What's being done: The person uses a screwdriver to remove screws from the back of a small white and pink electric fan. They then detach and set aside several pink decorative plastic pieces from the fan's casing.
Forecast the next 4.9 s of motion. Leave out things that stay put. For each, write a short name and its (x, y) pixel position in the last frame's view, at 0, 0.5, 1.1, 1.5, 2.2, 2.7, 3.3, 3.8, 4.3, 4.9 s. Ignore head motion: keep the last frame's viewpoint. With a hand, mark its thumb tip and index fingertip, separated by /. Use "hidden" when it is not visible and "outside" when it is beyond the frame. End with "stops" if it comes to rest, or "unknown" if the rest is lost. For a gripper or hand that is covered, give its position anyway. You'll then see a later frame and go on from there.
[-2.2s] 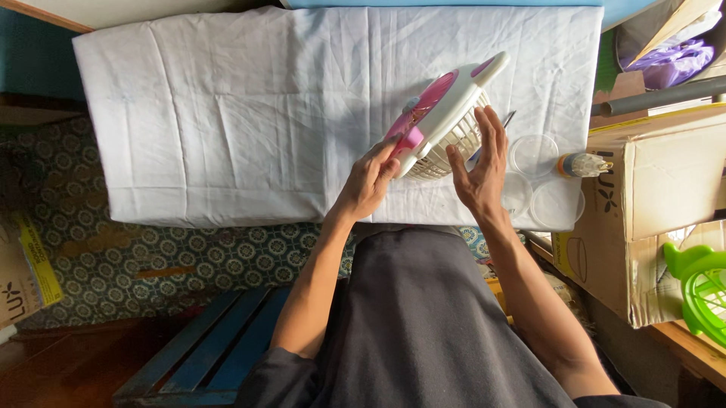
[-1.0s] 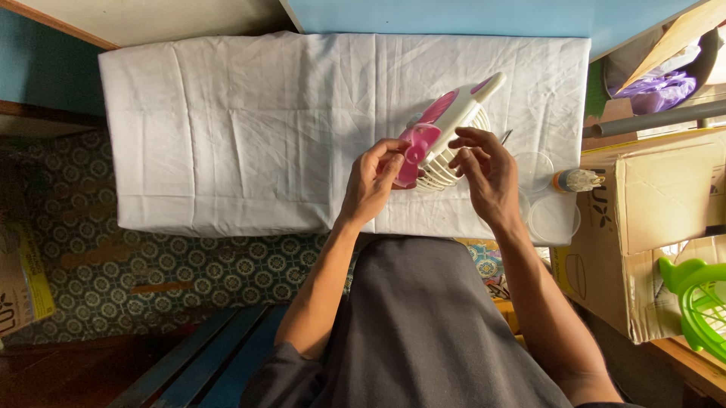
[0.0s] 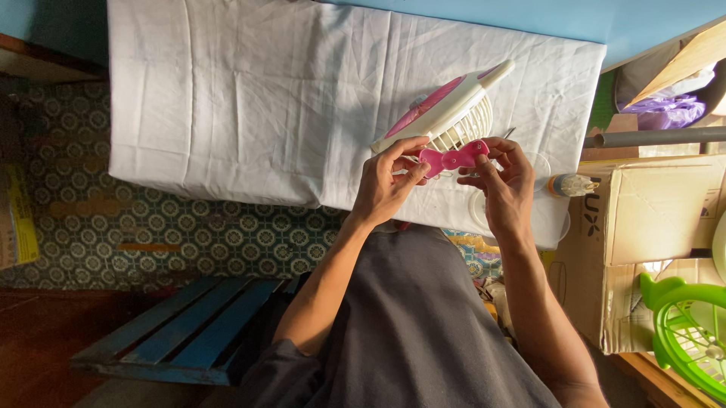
small white and pink electric fan: (446, 116) (446, 116) (446, 116) (446, 116) (446, 116) (446, 116) (446, 116) (446, 116) (462, 107) (455, 109)
pink plastic bow: (453, 160) (426, 163) (355, 155) (339, 157) (354, 169) (356, 173) (352, 170) (361, 162) stops
left hand: (428, 164)/(429, 139) (402, 162)/(404, 141) (331, 147)/(338, 133) (318, 149)/(324, 137) (337, 161)/(340, 154) (341, 167)/(341, 157) (342, 157)/(339, 143) (401, 115)/(406, 99) (436, 112)/(434, 90) (442, 110)/(433, 96)
right hand: (479, 156)/(480, 144) (450, 160)/(454, 152) (418, 153)/(424, 147) (414, 145)/(429, 130) (392, 169)/(393, 168) (376, 175)/(378, 165) (438, 166)/(434, 169) (443, 130)/(488, 106) (436, 127)/(478, 94) (436, 126)/(480, 95)

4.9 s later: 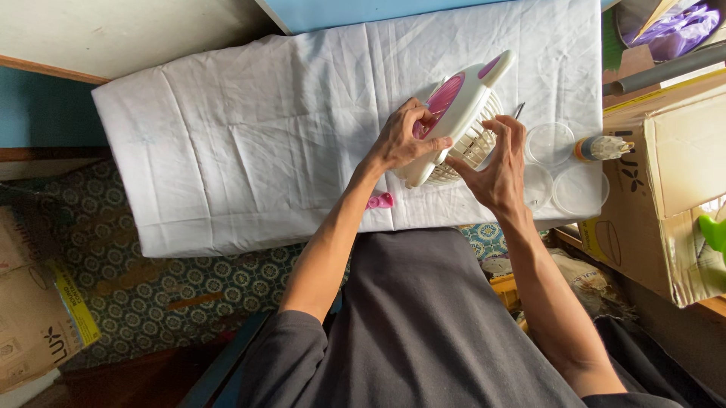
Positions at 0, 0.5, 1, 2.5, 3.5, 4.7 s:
left hand: (450, 147)/(434, 128) (435, 163)/(430, 119) (424, 186)/(432, 141) (415, 183)/(423, 134) (411, 192)/(411, 151) (412, 165)/(408, 124)
right hand: (447, 163)/(486, 125) (450, 160)/(488, 122) (444, 162)/(441, 152) (442, 163)/(437, 156) (451, 168)/(480, 134) (457, 134)/(488, 110)

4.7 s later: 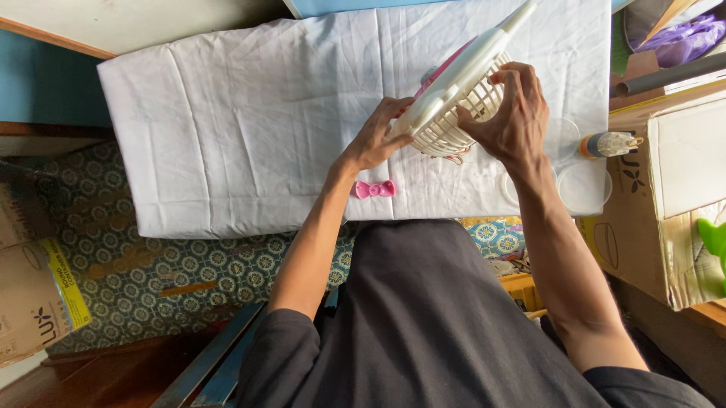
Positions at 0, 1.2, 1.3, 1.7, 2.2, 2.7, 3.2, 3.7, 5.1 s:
small white and pink electric fan: (458, 92) (426, 92) (423, 92) (414, 93) (420, 101) (421, 102) (424, 109) (424, 99) (424, 99)
pink plastic bow: (374, 189) (374, 189) (374, 189) (374, 189) (374, 189) (374, 189) (374, 189) (374, 189) (295, 202)
left hand: (416, 141)/(415, 99) (374, 119)/(384, 112) (372, 119)/(383, 113) (363, 122)/(381, 119) (374, 130)/(389, 129) (379, 134)/(389, 137) (378, 142)/(376, 140) (382, 184)/(370, 167) (282, 203)/(273, 196)
right hand: (463, 110)/(495, 86) (494, 89)/(495, 74) (493, 88)/(491, 75) (524, 96)/(502, 91) (486, 125)/(478, 111) (482, 124)/(477, 112) (479, 143)/(480, 136) (466, 161)/(470, 151) (312, 194)/(314, 187)

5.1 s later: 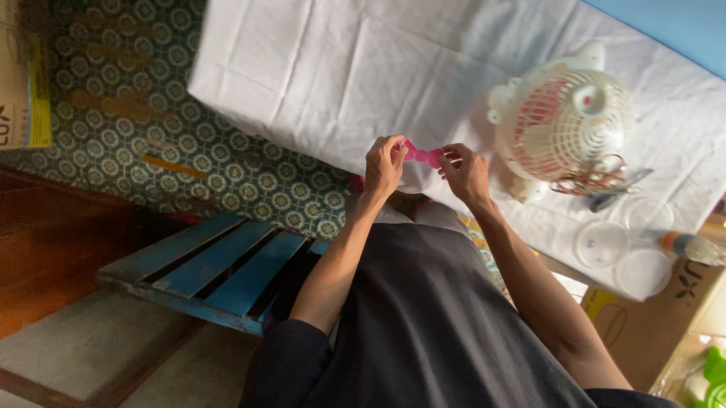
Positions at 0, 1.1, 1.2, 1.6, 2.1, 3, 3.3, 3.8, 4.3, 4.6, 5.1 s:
pink plastic bow: (422, 155) (294, 95) (289, 90) (259, 77) (256, 84) (245, 76) (233, 85) stops
left hand: (406, 149)/(401, 138) (253, 87)/(251, 79) (245, 81)/(241, 72) (210, 64)/(206, 56) (203, 59)/(200, 50) (212, 54)/(210, 39) (233, 59)/(233, 41) (314, 93)/(319, 72) (392, 137)/(400, 118) (406, 148)/(417, 130) (455, 162)/(468, 148)
right hand: (440, 157)/(442, 150) (286, 78)/(292, 78) (279, 71)/(285, 73) (239, 53)/(246, 53) (228, 56)/(236, 55) (237, 59)/(248, 53) (248, 72)/(262, 60) (326, 107)/(346, 89) (406, 152)/(431, 130) (423, 160)/(451, 140) (474, 184)/(502, 174)

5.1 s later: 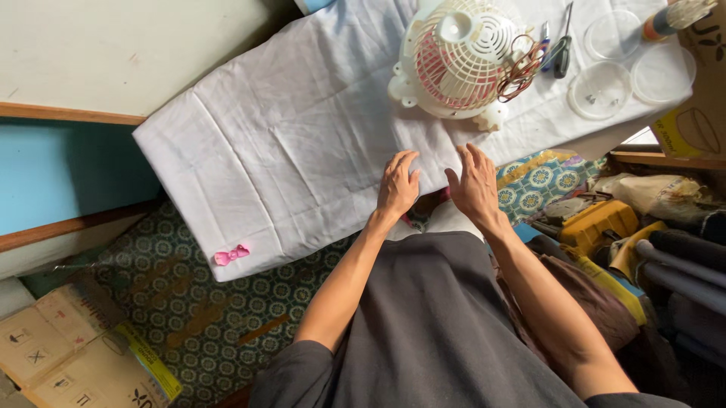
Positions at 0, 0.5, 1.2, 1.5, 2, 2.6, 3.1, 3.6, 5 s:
small white and pink electric fan: (464, 57) (464, 57) (464, 57) (464, 57) (460, 59) (451, 65) (456, 64) (463, 59) (467, 56)
black-handled screwdriver: (564, 44) (564, 44) (573, 28) (583, 23) (607, 59) (579, 82) (537, 89) (510, 90) (474, 94)
left hand: (417, 171)/(415, 153) (452, 136)/(437, 121) (450, 121)/(442, 117) (453, 113)/(447, 109) (453, 99)/(444, 97) (448, 103)/(437, 96) (451, 101)/(442, 96) (452, 101)/(446, 94) (445, 99)/(430, 90)
right hand: (448, 172)/(460, 145) (545, 95)/(556, 84) (562, 48)/(584, 27) (575, 42)/(589, 25) (619, 63)/(600, 61) (611, 89)/(591, 77) (562, 91)/(546, 84) (523, 90)/(520, 88) (485, 95)/(500, 103)

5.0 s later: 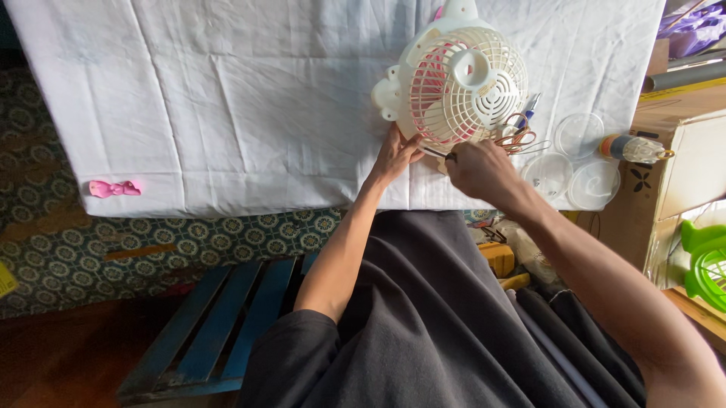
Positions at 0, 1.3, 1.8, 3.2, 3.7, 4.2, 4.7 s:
black-handled screwdriver: (447, 156) (435, 153) (436, 152) (435, 149) (435, 150) (449, 156) (553, 158)
right hand: (457, 162)/(467, 179) (450, 158)/(458, 174) (444, 159)/(462, 163) (459, 155)/(459, 167) (445, 156)/(463, 164) (453, 165)/(463, 166) (550, 168)/(555, 152)

